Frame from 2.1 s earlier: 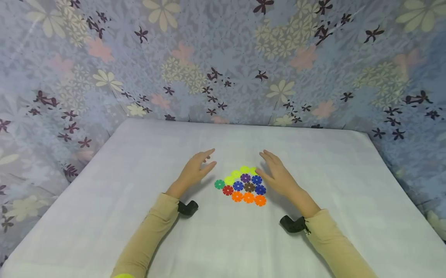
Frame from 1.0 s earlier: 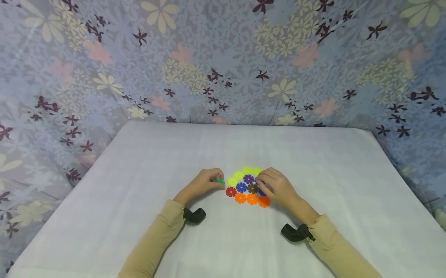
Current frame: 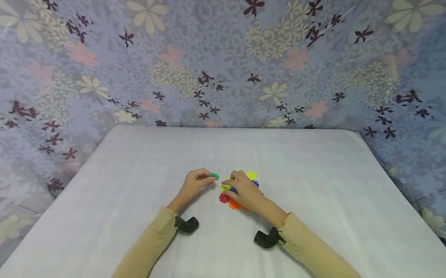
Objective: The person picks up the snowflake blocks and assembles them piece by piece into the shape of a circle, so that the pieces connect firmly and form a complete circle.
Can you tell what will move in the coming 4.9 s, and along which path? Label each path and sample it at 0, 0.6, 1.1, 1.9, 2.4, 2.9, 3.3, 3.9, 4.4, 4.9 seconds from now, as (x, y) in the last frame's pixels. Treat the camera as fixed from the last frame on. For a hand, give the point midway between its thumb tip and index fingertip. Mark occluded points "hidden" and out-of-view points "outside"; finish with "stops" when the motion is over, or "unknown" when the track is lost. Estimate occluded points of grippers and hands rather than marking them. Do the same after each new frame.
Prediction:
neon yellow snowflake block: (225, 187) (226, 186) (226, 177) (227, 178) (226, 179) (226, 180) (228, 180) (228, 180) (225, 178) (221, 176)
right hand: (229, 189) (229, 185) (231, 176) (235, 175) (234, 175) (234, 177) (235, 175) (234, 175) (234, 179) (227, 197)

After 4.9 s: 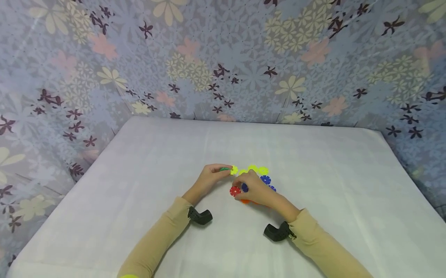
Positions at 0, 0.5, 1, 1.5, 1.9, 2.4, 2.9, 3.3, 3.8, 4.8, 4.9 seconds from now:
green snowflake block: (225, 169) (225, 172) (226, 171) (225, 173) (227, 174) (226, 179) (226, 184) (222, 187) (221, 183) (222, 187) (224, 189)
neon yellow snowflake block: (233, 170) (233, 173) (235, 174) (234, 176) (236, 177) (234, 177) (235, 181) (231, 184) (227, 177) (227, 180) (228, 181)
red snowflake block: (236, 191) (236, 188) (245, 172) (243, 177) (243, 175) (242, 173) (242, 176) (238, 178) (234, 172) stops
orange snowflake block: (245, 200) (245, 200) (245, 200) (245, 200) (245, 200) (245, 200) (245, 200) (245, 200) (245, 200) (243, 190) (246, 182)
right hand: (239, 191) (240, 189) (249, 173) (250, 180) (250, 178) (249, 173) (249, 175) (246, 176) (248, 185) (247, 189) (249, 181)

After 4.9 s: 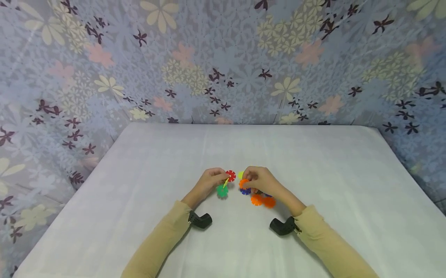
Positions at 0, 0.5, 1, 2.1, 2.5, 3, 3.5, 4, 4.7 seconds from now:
orange snowflake block: (244, 184) (242, 174) (242, 175) (241, 176) (241, 178) (240, 178) (240, 178) (239, 180) (237, 179)
right hand: (247, 183) (247, 174) (248, 174) (247, 177) (247, 179) (247, 178) (247, 177) (247, 179) (248, 189)

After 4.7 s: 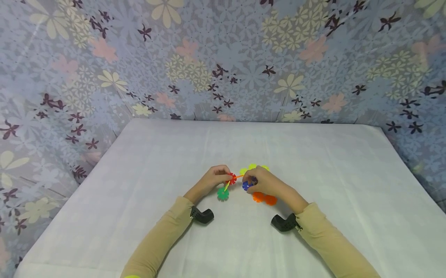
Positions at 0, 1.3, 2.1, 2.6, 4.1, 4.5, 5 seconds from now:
green snowflake block: (223, 194) (225, 192) (222, 190) (220, 190) (226, 203) (223, 202) (223, 201)
orange snowflake block: (239, 176) (240, 174) (239, 176) (239, 178) (232, 179) stops
blue snowflake block: (247, 185) (250, 172) (247, 174) (247, 178) (237, 173) stops
right hand: (250, 186) (254, 169) (251, 173) (252, 176) (246, 172) (248, 173) (251, 172)

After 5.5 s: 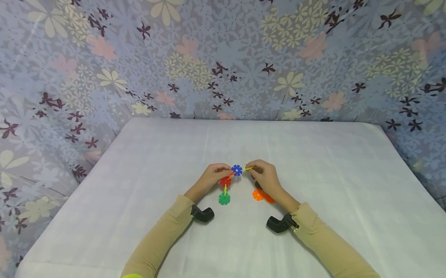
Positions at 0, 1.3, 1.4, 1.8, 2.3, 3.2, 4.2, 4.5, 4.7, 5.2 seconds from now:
neon yellow snowflake block: (248, 168) (245, 168) (245, 168) (246, 171) (245, 173) (244, 172) (240, 172) stops
right hand: (251, 169) (251, 169) (251, 169) (251, 171) (251, 173) (251, 173) (258, 165) (257, 167) (257, 168) (258, 174)

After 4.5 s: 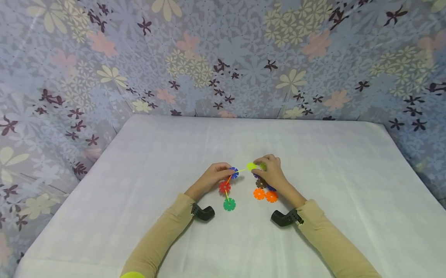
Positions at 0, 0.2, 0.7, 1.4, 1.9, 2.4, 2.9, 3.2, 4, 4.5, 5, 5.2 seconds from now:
green snowflake block: (229, 204) (229, 204) (229, 204) (230, 199) (231, 202) (234, 210) (231, 212) (240, 211) (244, 216) (241, 215) stops
neon yellow snowflake block: (226, 195) (227, 196) (227, 196) (227, 191) (228, 194) (231, 201) (229, 202) (236, 202) (238, 209) (235, 208) stops
red snowflake block: (224, 188) (224, 187) (225, 188) (225, 183) (226, 186) (229, 193) (228, 194) (232, 195) (232, 202) (229, 201) stops
orange snowflake block: (229, 180) (228, 180) (229, 180) (229, 175) (230, 178) (233, 185) (233, 186) (236, 186) (233, 192) (230, 191) stops
blue snowflake block: (233, 173) (233, 172) (234, 172) (234, 168) (235, 171) (238, 178) (238, 179) (239, 178) (234, 184) (231, 183) stops
neon yellow snowflake block: (241, 171) (241, 171) (241, 171) (242, 166) (243, 170) (246, 177) (246, 179) (245, 174) (240, 178) stops
purple snowflake block: (256, 175) (256, 175) (257, 175) (251, 163) (252, 166) (253, 174) (253, 176) (250, 170) (245, 173) stops

